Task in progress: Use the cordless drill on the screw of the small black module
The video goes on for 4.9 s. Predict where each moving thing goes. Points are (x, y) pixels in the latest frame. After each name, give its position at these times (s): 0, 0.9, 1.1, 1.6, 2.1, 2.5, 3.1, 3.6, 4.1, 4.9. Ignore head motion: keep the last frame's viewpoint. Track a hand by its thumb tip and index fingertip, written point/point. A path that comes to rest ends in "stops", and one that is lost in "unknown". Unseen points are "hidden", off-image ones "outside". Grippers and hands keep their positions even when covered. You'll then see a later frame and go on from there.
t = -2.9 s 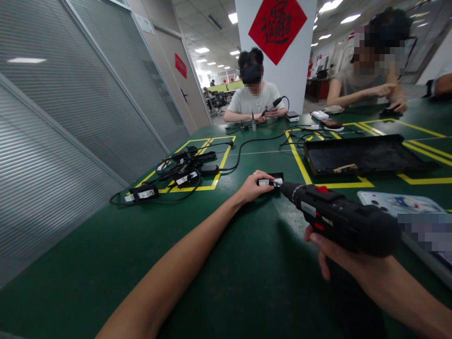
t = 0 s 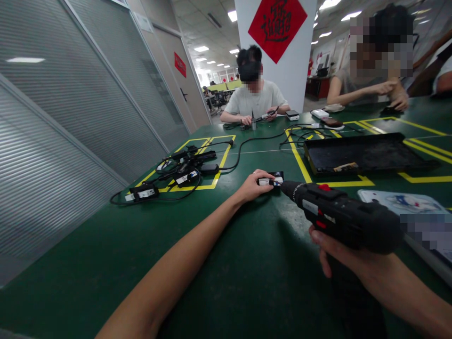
right hand: (313, 235)/(322, 263) (315, 231)/(307, 235) (316, 231)/(307, 236) (315, 234)/(309, 241) (315, 231)/(309, 237) (315, 233)/(312, 246) (313, 233)/(308, 229) (311, 232)/(306, 223) (312, 233)/(305, 225) (312, 234)/(310, 237)

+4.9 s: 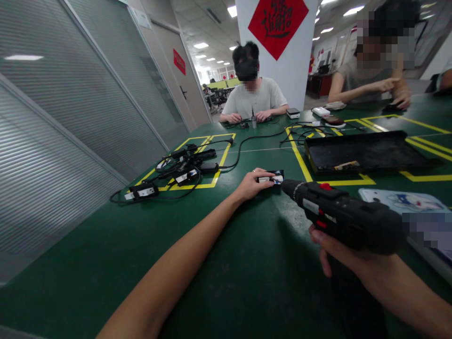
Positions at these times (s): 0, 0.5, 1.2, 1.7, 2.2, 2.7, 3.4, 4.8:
black and red cordless drill: (344, 219) (344, 219) (344, 219) (344, 220) (343, 219) (343, 218) (340, 217) (331, 222)
right hand: (312, 234)/(310, 236) (315, 234)/(320, 258) (315, 235)/(313, 246) (318, 231)/(308, 217) (316, 232)/(306, 223) (318, 228)/(307, 216) (313, 233)/(321, 261) (307, 241)/(302, 246)

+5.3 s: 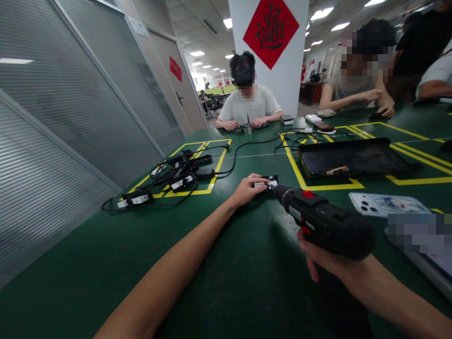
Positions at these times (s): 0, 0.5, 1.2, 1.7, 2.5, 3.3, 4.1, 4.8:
black and red cordless drill: (325, 224) (327, 223) (330, 222) (331, 222) (331, 221) (331, 222) (332, 221) (335, 227)
right hand: (303, 243)/(299, 251) (303, 240)/(299, 242) (301, 237)/(299, 234) (304, 237)/(300, 236) (308, 240)/(299, 228) (307, 239)/(301, 239) (310, 240)/(299, 232) (305, 238)/(297, 219)

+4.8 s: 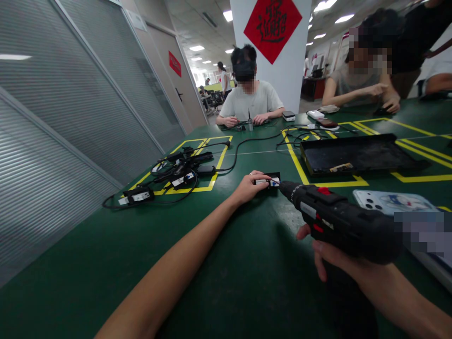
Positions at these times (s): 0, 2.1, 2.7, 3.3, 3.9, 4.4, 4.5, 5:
black and red cordless drill: (341, 225) (342, 227) (340, 223) (336, 225) stops
right hand: (310, 236)/(300, 217) (315, 240)/(312, 241) (317, 238)/(312, 232) unknown

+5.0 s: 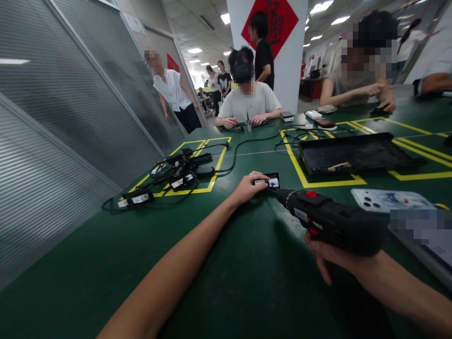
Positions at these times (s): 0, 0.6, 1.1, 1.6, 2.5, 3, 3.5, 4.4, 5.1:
right hand: (311, 241)/(307, 250) (315, 243)/(308, 242) (313, 243)/(307, 243) (312, 243)/(306, 246) (314, 242)/(303, 233) (314, 242)/(306, 243) unknown

